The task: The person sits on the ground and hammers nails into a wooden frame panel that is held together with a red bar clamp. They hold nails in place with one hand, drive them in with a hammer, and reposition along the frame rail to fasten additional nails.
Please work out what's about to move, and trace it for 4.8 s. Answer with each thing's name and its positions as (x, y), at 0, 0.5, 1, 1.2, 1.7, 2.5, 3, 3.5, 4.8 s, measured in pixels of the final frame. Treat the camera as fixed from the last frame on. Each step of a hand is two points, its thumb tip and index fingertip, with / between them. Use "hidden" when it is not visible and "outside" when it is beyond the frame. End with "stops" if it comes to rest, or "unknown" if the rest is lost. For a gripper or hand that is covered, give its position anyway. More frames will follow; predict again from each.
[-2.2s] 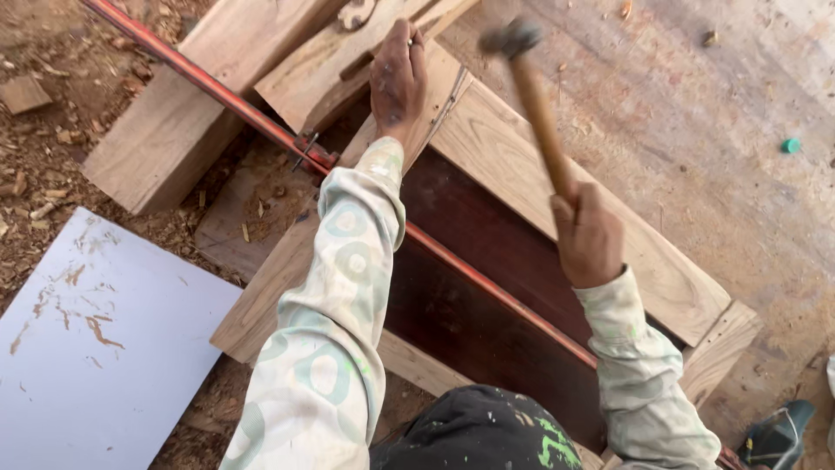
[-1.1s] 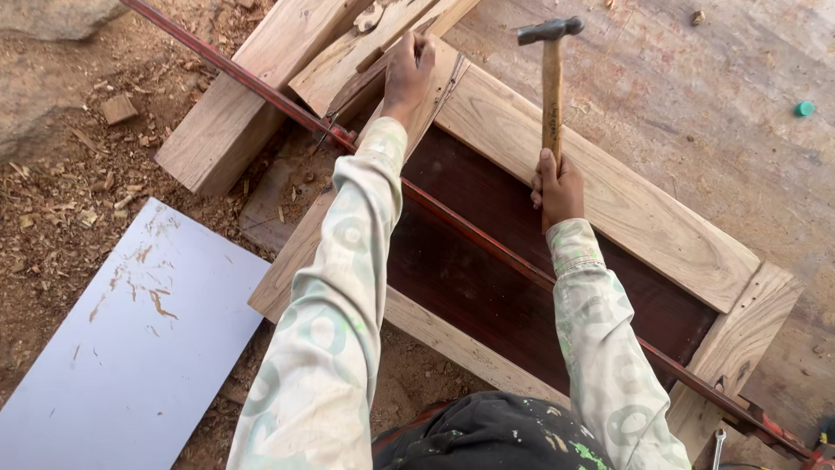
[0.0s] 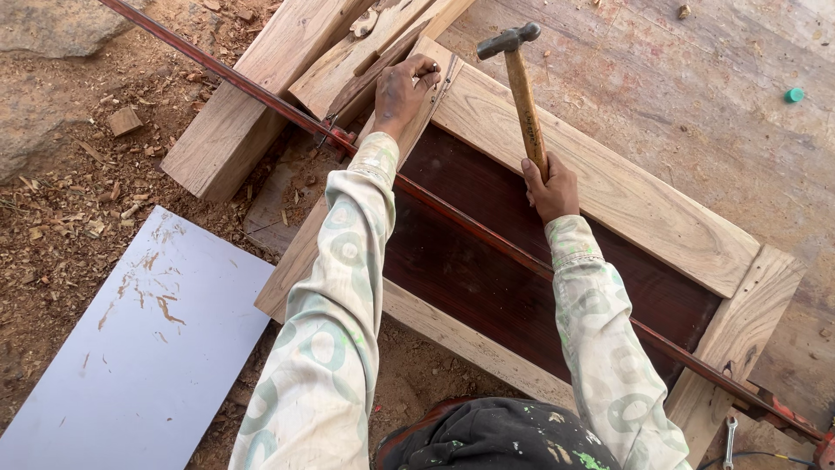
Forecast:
wooden-handled ball-peen hammer: (527, 115) (532, 91) (494, 110) (490, 113) (699, 94) (495, 118) (726, 182) (488, 112) (750, 139)
left hand: (445, 69)/(442, 63) (443, 79)/(439, 77) (443, 79)/(439, 76) (443, 78)/(439, 76) (405, 59)/(400, 50) (332, 61)/(342, 70) (331, 66)/(343, 70) (334, 67)/(346, 75) (339, 70)/(351, 77)
right hand: (519, 152)/(525, 167) (520, 152)/(529, 158) (504, 174)/(519, 176) (498, 169)/(515, 175) (562, 165)/(563, 162) (513, 154)/(525, 166) (592, 162)/(597, 146) (505, 167)/(522, 170) (744, 175)/(717, 153)

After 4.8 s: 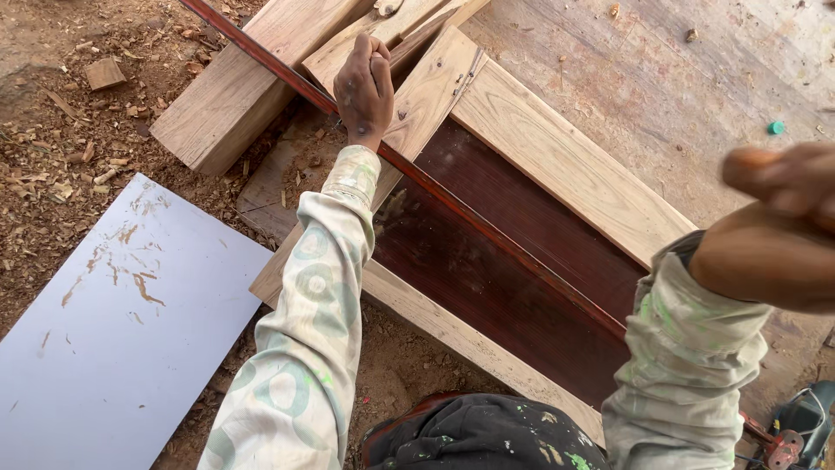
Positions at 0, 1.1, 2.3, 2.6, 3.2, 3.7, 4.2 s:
wooden-handled ball-peen hammer: (815, 183) (788, 239) (550, 91) (518, 131) (508, 132) (588, 59) (533, 112)
right hand: (807, 216)/(776, 191) (702, 210)/(713, 167) (552, 164)/(564, 167) (539, 181)/(553, 181) (533, 178)/(549, 171) (598, 158)/(591, 166) (542, 170)/(556, 171)

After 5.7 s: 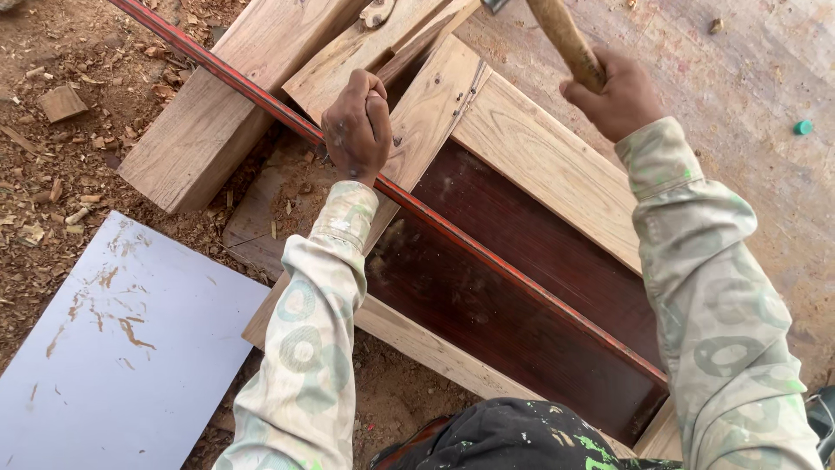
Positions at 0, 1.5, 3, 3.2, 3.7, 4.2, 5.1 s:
wooden-handled ball-peen hammer: (561, 29) (520, 142) (586, 89) (552, 113) (624, 95) (587, 96) (677, 159)
right hand: (559, 95)/(577, 92) (539, 189)/(551, 179) (588, 117)/(580, 156) (565, 134)/(574, 174) (603, 182)/(600, 182) (598, 184)/(599, 187) (608, 201)/(603, 177)

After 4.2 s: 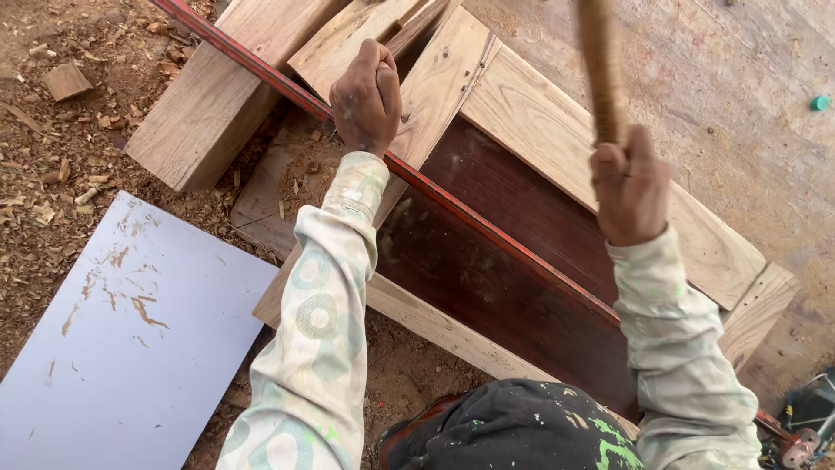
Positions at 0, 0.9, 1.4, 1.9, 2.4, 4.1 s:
wooden-handled ball-peen hammer: (600, 65) (693, 126) (811, 178) outside outside (635, 285)
left hand: (376, 59)/(385, 69) (376, 61)/(385, 69) (376, 61)/(386, 68) (377, 59)/(386, 68) (377, 57)/(388, 66) (375, 52)/(373, 42)
right hand: (611, 153)/(611, 158) (623, 169)/(618, 146) (692, 163)/(682, 140) (765, 153)/(742, 119) (788, 145)/(769, 108) unknown

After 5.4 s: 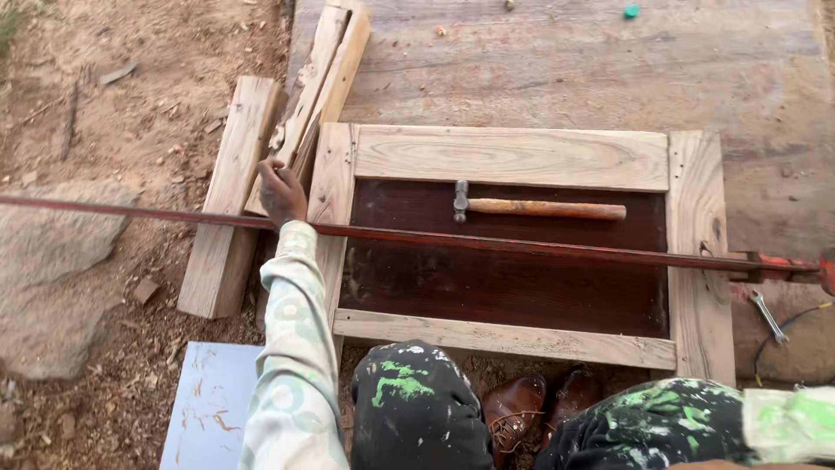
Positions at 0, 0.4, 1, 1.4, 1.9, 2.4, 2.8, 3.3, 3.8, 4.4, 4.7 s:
wooden-handled ball-peen hammer: (539, 208) (539, 208) (539, 208) (528, 202) (550, 200) (711, 317) (691, 440) (687, 431) outside (824, 234) (788, 219)
small metal nail: hidden hidden hidden hidden hidden hidden hidden hidden (675, 142) (679, 158) (678, 163)
left hand: (280, 166)/(277, 161) (278, 168)/(276, 165) (279, 160)/(275, 158) (274, 163)/(271, 159) (275, 159)/(266, 153) (314, 145)/(305, 161) (570, 105)/(547, 124) (698, 143)/(692, 135) (680, 142)/(677, 138) (677, 159)/(679, 154) (674, 165)/(677, 157)
right hand: outside (712, 451)/(641, 385) (661, 380)/(579, 329) (531, 202)/(534, 168) (553, 212)/(569, 191) (707, 363)/(727, 349) outside outside outside outside (824, 234)/(834, 219)

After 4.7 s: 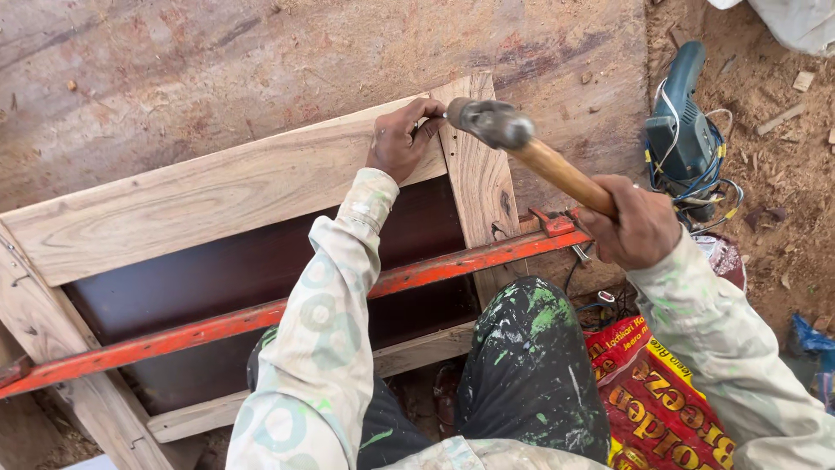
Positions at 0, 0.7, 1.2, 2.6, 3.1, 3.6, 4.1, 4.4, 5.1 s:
wooden-handled ball-peen hammer: (558, 171) (547, 148) (532, 151) (794, 217) (792, 218) (816, 202) (541, 131) (833, 192) outside
left hand: (440, 121)/(440, 110) (443, 123)/(445, 112) (414, 87)/(427, 69) (426, 89)/(430, 85) (426, 88)/(425, 86) (432, 84)/(435, 79) stops
right hand: (579, 209)/(590, 184) (585, 194)/(600, 175) (578, 188)/(595, 170) (703, 225)/(692, 201) (733, 209)/(706, 173) (777, 189)/(744, 163) (582, 185)/(599, 173) outside/(796, 188) (789, 142)/(758, 143)

